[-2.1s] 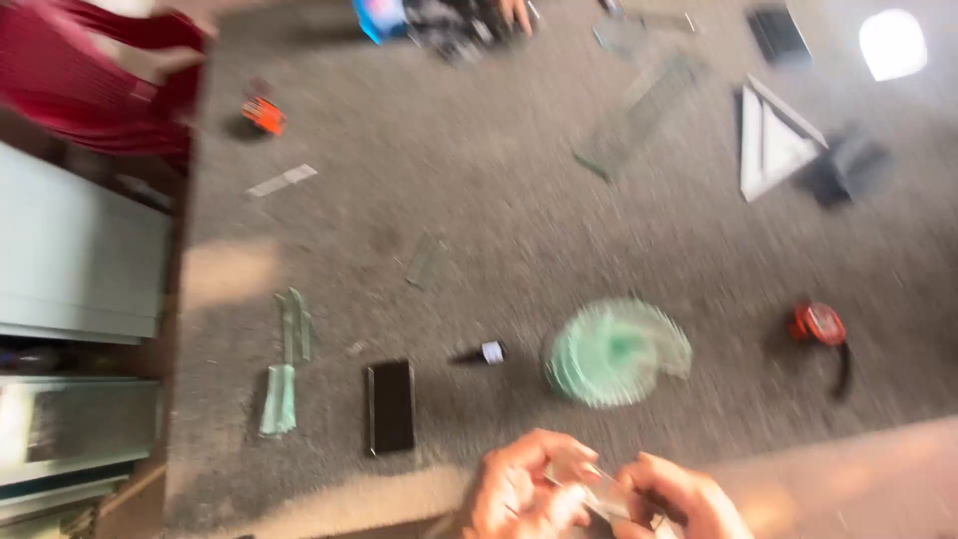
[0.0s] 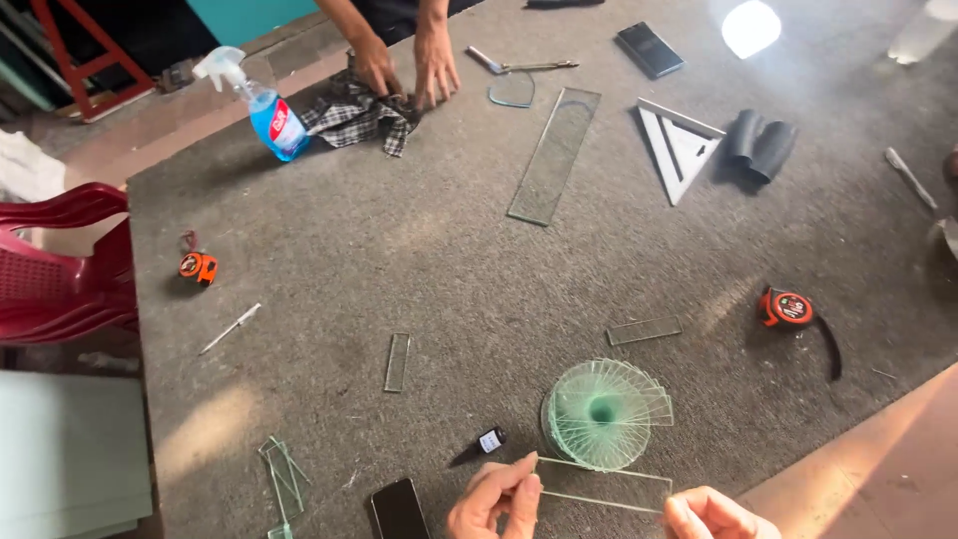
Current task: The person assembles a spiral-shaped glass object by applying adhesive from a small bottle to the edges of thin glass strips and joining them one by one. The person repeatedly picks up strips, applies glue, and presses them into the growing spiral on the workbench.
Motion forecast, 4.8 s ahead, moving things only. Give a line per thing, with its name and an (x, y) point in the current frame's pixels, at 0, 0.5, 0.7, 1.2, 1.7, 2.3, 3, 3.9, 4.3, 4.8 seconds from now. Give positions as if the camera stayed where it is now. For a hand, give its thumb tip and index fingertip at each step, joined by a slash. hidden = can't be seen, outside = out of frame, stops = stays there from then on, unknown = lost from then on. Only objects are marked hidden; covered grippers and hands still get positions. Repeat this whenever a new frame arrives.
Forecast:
clear rectangular glass strip: (602, 487) (608, 470) (610, 462) (609, 429) (617, 414) (617, 415) (616, 414) (749, 445) (674, 453) (620, 418)
left hand: (536, 478)/(536, 460) (543, 462)/(544, 439) (543, 452)/(550, 429) (540, 424)/(557, 396) (537, 413)/(564, 385) (537, 434)/(560, 397) (537, 439)/(560, 396) (492, 440)/(496, 410) (573, 470)/(533, 410) (586, 437)/(564, 384)
right hand: (670, 498)/(666, 525) (674, 492)/(666, 503) (672, 491)/(665, 502) (663, 481)/(655, 492) (674, 454)/(664, 463) (678, 444)/(665, 454) (678, 444)/(666, 454) (836, 485)/(837, 496) (741, 468)/(738, 489) (684, 443)/(676, 458)

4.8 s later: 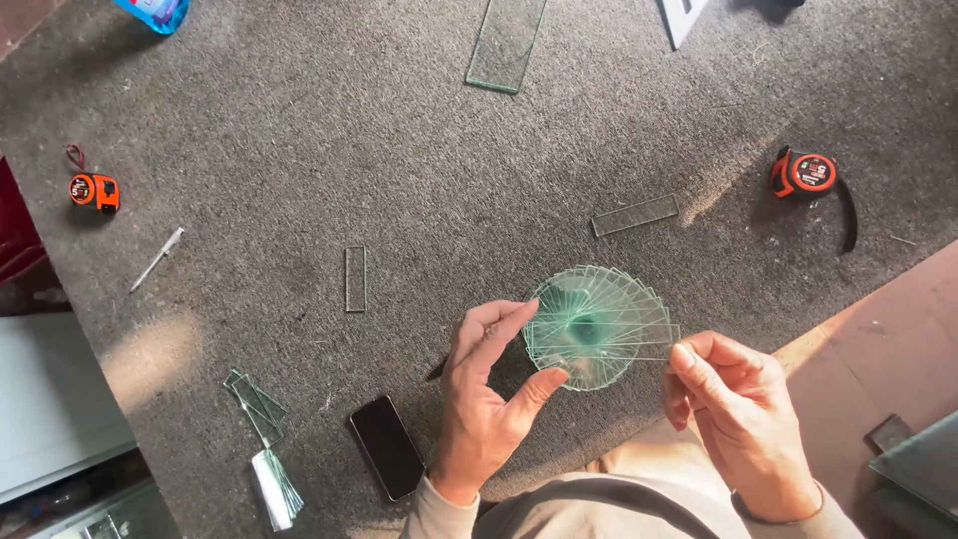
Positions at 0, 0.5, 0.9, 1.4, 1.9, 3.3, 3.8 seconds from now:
clear rectangular glass strip: (605, 340) (598, 339) (598, 336) (600, 337) (682, 360) (693, 288) (693, 288)
left hand: (561, 373)/(534, 306) (554, 360)/(530, 303) (553, 360)/(532, 305) (558, 360)/(533, 302) (503, 366)/(503, 291) (529, 331)/(536, 310) (530, 332)/(539, 313)
right hand: (680, 356)/(669, 372) (675, 351)/(663, 367) (675, 350)/(663, 365) (676, 349)/(661, 363) (761, 370)/(756, 379) (662, 320)/(658, 328) (659, 320)/(657, 330)

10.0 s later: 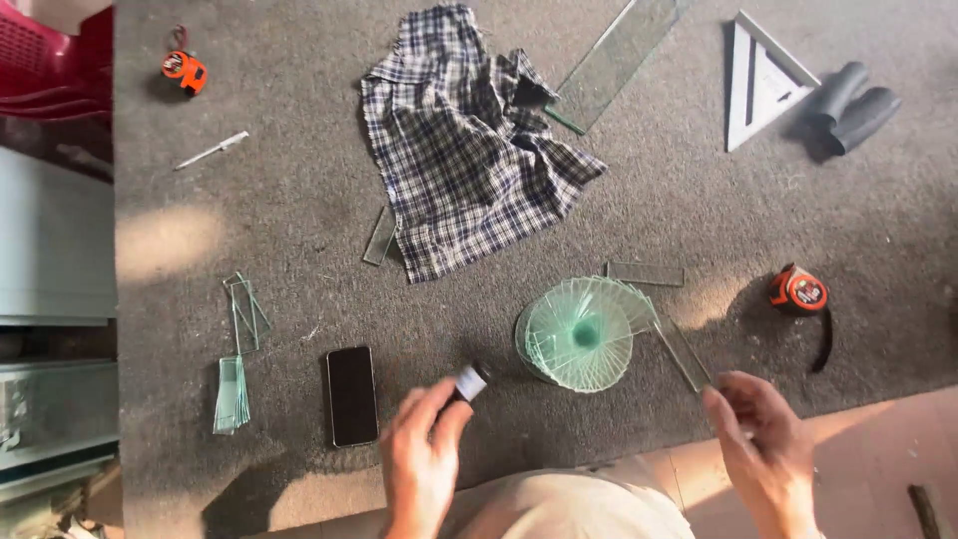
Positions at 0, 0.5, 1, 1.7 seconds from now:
small black glue bottle: (469, 385) (593, 485) (585, 489) (482, 393)
left hand: (466, 408)/(457, 388) (558, 501)/(567, 483) (551, 496)/(520, 489) (458, 394)/(454, 393)
right hand: (708, 401)/(714, 384) (604, 497)/(584, 473) (600, 502)/(581, 488) (759, 303)/(799, 261)

